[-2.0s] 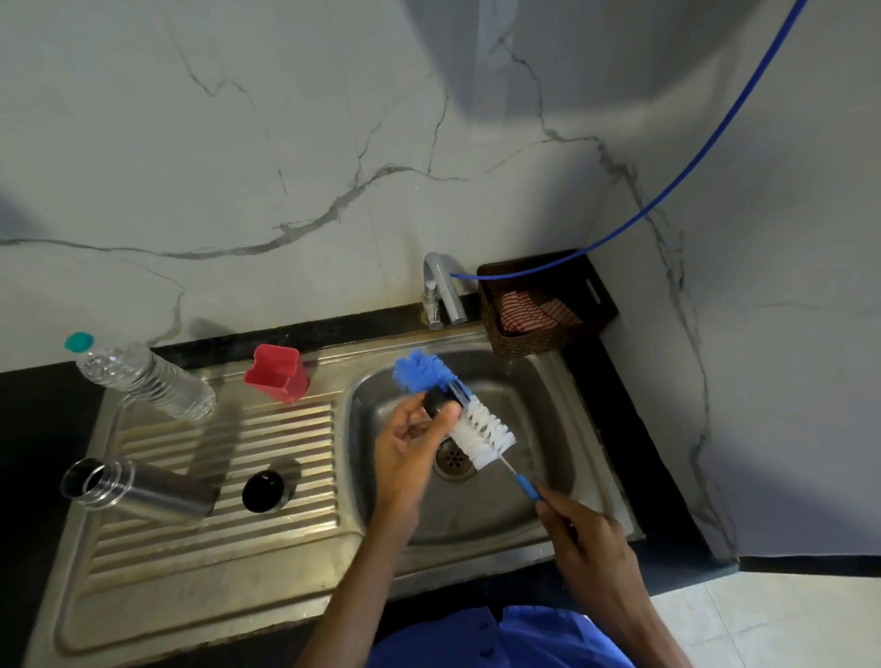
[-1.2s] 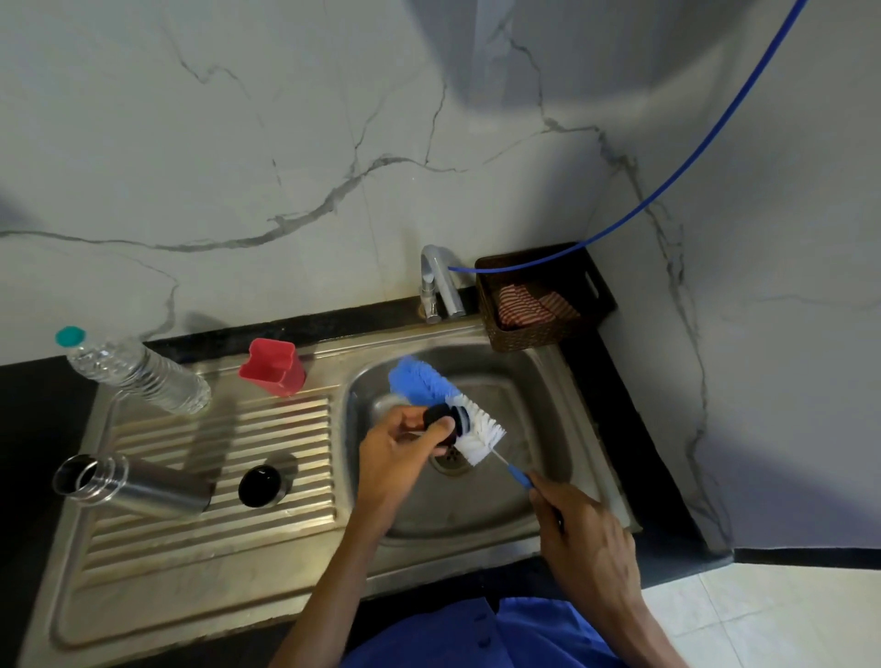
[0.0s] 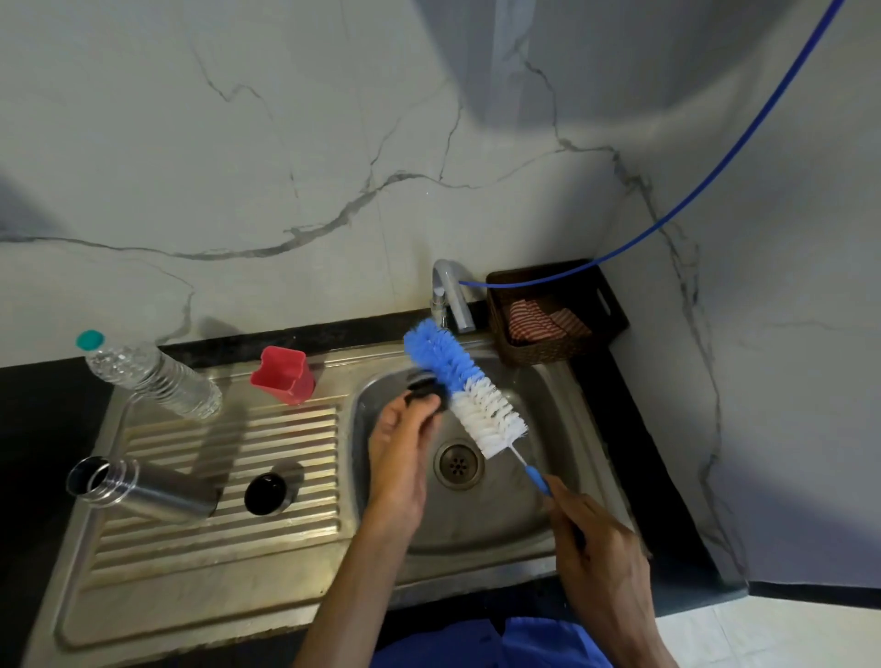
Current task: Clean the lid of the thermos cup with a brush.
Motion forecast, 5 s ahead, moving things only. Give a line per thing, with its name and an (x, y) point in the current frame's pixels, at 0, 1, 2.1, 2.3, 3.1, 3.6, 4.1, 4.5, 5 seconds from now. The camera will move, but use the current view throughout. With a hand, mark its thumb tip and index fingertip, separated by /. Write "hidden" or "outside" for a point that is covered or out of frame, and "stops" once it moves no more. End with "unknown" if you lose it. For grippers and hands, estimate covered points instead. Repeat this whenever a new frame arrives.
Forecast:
blue and white bottle brush: (486, 416) (472, 424) (401, 414) (391, 392) (384, 396) (443, 422) (312, 354) (264, 358) (236, 352)
black thermos stopper: (425, 393) (412, 415) (266, 517) (240, 550) (238, 556) stops
steel cup lid with black interior: (266, 493) (266, 493) (266, 493) (266, 493) (266, 493) (303, 466) (256, 449) (238, 463) (235, 462)
left hand: (436, 405)/(428, 389) (452, 432)/(420, 395) (294, 525)/(259, 510) (264, 563)/(229, 544) (272, 533)/(220, 498) (326, 478)/(301, 449) (277, 461)/(240, 440) (259, 468)/(218, 455) (256, 471)/(217, 447)
right hand: (550, 509)/(545, 470) (542, 525)/(530, 481) (471, 495)/(459, 464) (449, 470)/(445, 444) (426, 476)/(426, 451) (502, 491)/(496, 469) (373, 336)/(381, 342) (322, 318)/(318, 325) (284, 309)/(258, 309)

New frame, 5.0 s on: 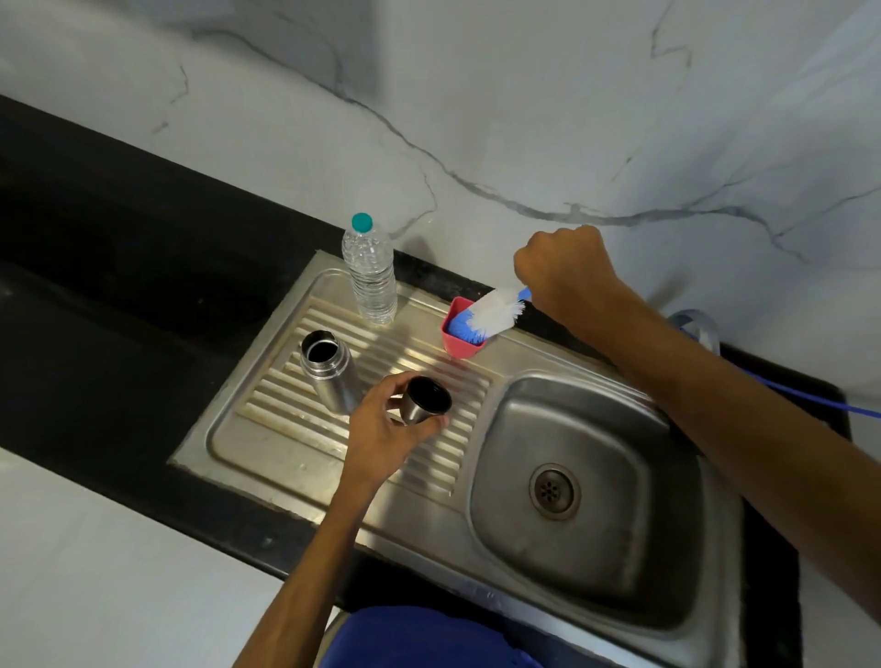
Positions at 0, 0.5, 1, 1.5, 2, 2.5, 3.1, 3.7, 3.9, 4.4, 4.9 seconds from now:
blue and white bottle brush: (497, 311) (525, 315) (528, 323) (548, 325) (612, 354) (711, 501) (745, 553) (713, 580) (705, 531) (666, 524) (722, 555)
steel cup lid with black interior: (424, 399) (423, 401) (426, 400) (437, 381) (481, 383) (607, 411) (622, 413) (599, 422) (605, 438) (577, 402) (568, 407)
left hand: (445, 422)/(422, 380) (445, 421)/(421, 376) (444, 426)/(428, 380) (457, 404)/(434, 363) (503, 405)/(481, 380) (642, 454)/(624, 400) (656, 446)/(627, 409) (628, 402)/(633, 408) (631, 410)/(629, 429) (613, 367)/(592, 401) (582, 386)/(575, 389)
right hand: (559, 293)/(555, 288) (605, 293)/(600, 295) (614, 335)/(605, 344) (626, 377)/(626, 377) (680, 428)/(682, 415) (733, 622)/(756, 613) outside/(816, 657) outside/(847, 665) (817, 656)/(794, 628) outside/(768, 620) outside

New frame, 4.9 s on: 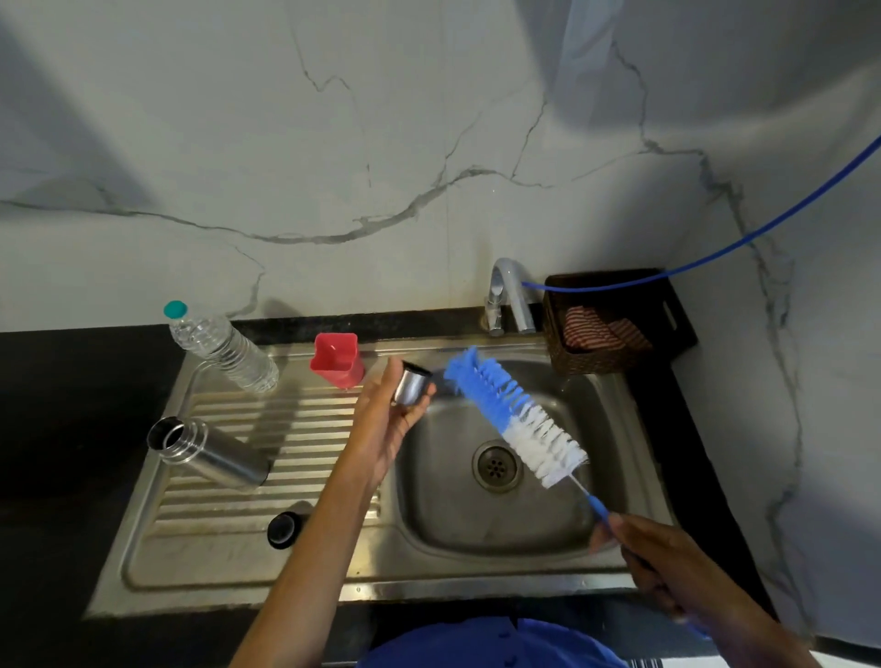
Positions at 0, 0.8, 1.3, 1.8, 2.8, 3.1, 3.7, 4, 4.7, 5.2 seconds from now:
blue and white bottle brush: (544, 445) (526, 445) (537, 412) (503, 429) (529, 418) (550, 432) (549, 437) (541, 422) (517, 405) (530, 418)
steel cup lid with black interior: (410, 384) (459, 374) (458, 385) (452, 356) (494, 391) (433, 375) (430, 396) (434, 408) (404, 367) (418, 396)
left hand: (400, 361)/(409, 366) (481, 391)/(449, 360) (472, 386)/(457, 390) (474, 371)/(445, 346) (515, 413)/(481, 367) (454, 400)/(430, 352) (452, 429)/(447, 367) (444, 437)/(448, 389) (415, 369)/(411, 352) (437, 428)/(431, 373)
right hand: (615, 515)/(595, 543) (587, 515)/(570, 520) (590, 486)/(581, 488) (569, 486)/(555, 479) (570, 483)/(558, 501) (625, 497)/(618, 478) (692, 464)/(654, 446) (655, 448)/(632, 434) (618, 457)/(605, 448) (638, 448)/(619, 448)

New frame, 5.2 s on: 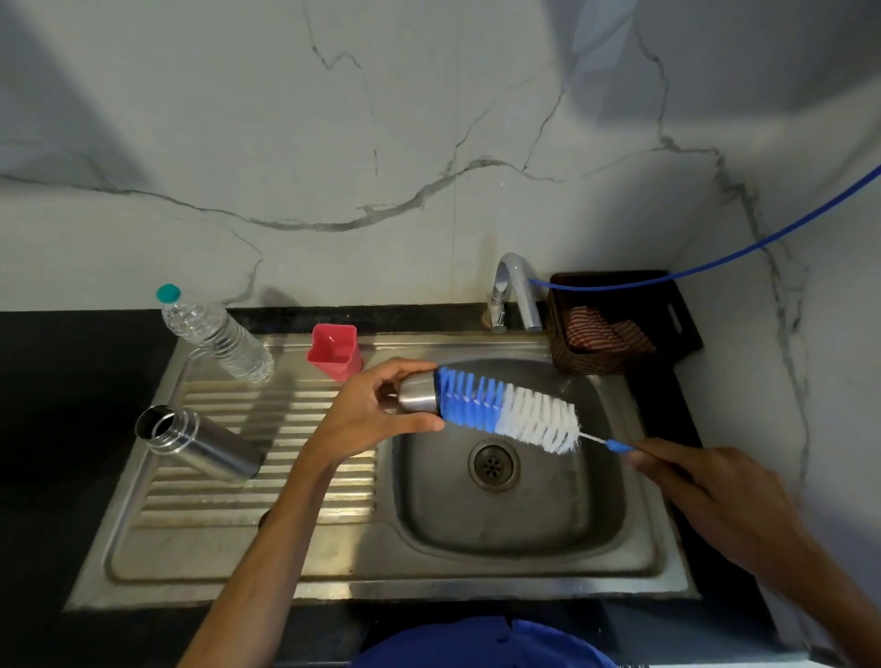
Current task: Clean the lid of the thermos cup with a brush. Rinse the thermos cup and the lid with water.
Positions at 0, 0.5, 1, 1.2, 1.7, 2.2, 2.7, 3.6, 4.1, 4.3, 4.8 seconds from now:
blue and white bottle brush: (538, 419) (573, 432) (487, 424) (446, 406) (375, 335) (327, 316) stops
steel cup lid with black interior: (420, 393) (448, 438) (354, 457) (316, 462) (294, 459) (287, 467) stops
steel thermos body: (202, 443) (202, 443) (202, 443) (202, 443) (202, 443) (202, 443) (202, 443) (263, 408) (612, 438) (701, 378) (678, 342)
left hand: (440, 426)/(434, 369) (436, 466)/(463, 425) (379, 471)/(352, 447) (334, 486)/(308, 451) (301, 477)/(284, 441) (248, 519)/(230, 483) (200, 488)/(161, 443) (282, 436)/(261, 389) (444, 427)/(448, 425) (445, 418)/(449, 416) (494, 349)/(513, 307)
right hand: (650, 454)/(628, 452) (645, 463)/(644, 457) (552, 472)/(555, 479) (500, 455)/(501, 458) (414, 326)/(414, 328) (332, 259)/(326, 265) (313, 240)/(297, 243) (283, 490)/(309, 369) (595, 476)/(577, 397) (708, 414)/(659, 374) (679, 384)/(637, 346)

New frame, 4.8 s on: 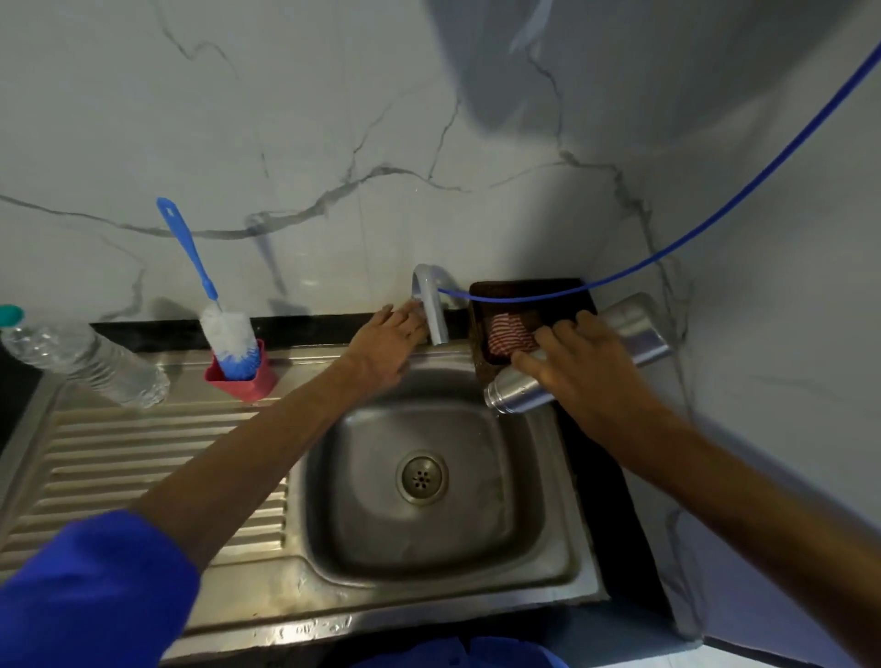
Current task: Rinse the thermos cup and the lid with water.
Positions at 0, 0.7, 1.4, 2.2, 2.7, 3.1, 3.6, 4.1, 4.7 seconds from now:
steel thermos body: (578, 355) (475, 448) (424, 414) (418, 426) (428, 419) (428, 400) (414, 392) (438, 395) (446, 388)
chrome tap lever: (414, 320) (400, 336) stops
left hand: (409, 363)/(428, 318) (391, 387)/(391, 330) (429, 446)/(422, 416) (428, 439)/(413, 416) (451, 453)/(418, 417) (450, 421)/(436, 396) (434, 408)/(411, 382) (400, 441)/(372, 384) (381, 438)/(364, 404)
right hand: (579, 399)/(540, 361) (439, 427)/(459, 427) (401, 401)/(423, 390) (402, 370)/(420, 374) (398, 404)/(433, 365) (398, 383)/(428, 364) (394, 405)/(418, 359) (423, 390)/(436, 363) (424, 386)/(443, 366)

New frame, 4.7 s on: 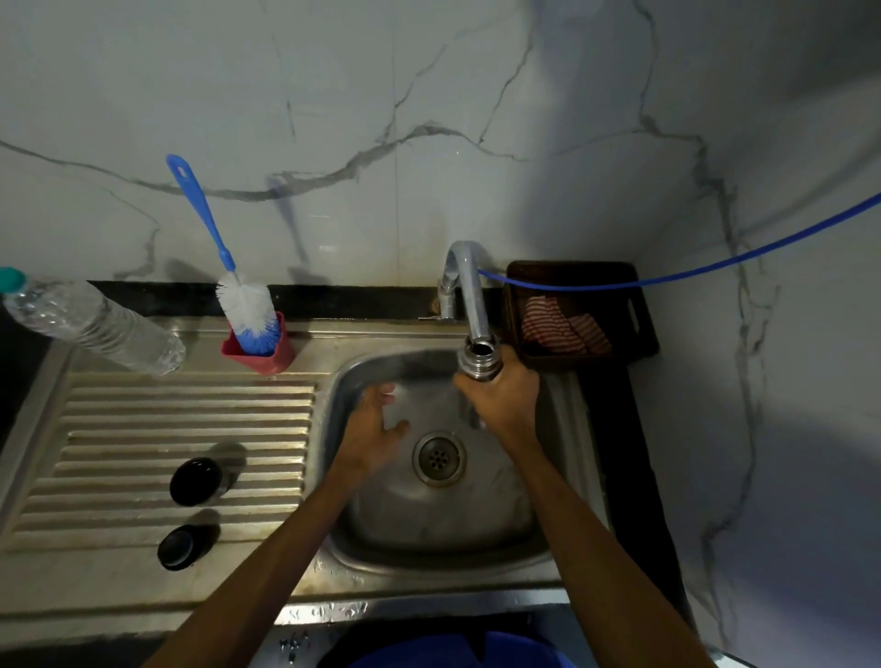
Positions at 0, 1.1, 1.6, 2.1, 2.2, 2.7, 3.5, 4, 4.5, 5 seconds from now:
steel thermos body: (478, 380) (451, 396) (465, 406) (483, 398) (477, 433) (416, 418) (480, 395) (478, 394) (431, 356) (465, 395)
left hand: (405, 426)/(388, 388) (395, 422)/(386, 397) (377, 430)/(370, 411) (370, 416)/(366, 404) (368, 427)/(366, 414) (420, 481)/(393, 420) (509, 363)/(481, 352) (539, 372)/(505, 360) (461, 345)/(421, 332) (466, 332)/(473, 345)
right hand: (456, 379)/(477, 357) (436, 404)/(457, 380) (449, 419)/(473, 387) (469, 419)/(487, 389) (466, 450)/(480, 439) (410, 400)/(429, 394) (467, 434)/(478, 409) (468, 410)/(470, 405) (431, 374)/(440, 358) (450, 375)/(453, 375)

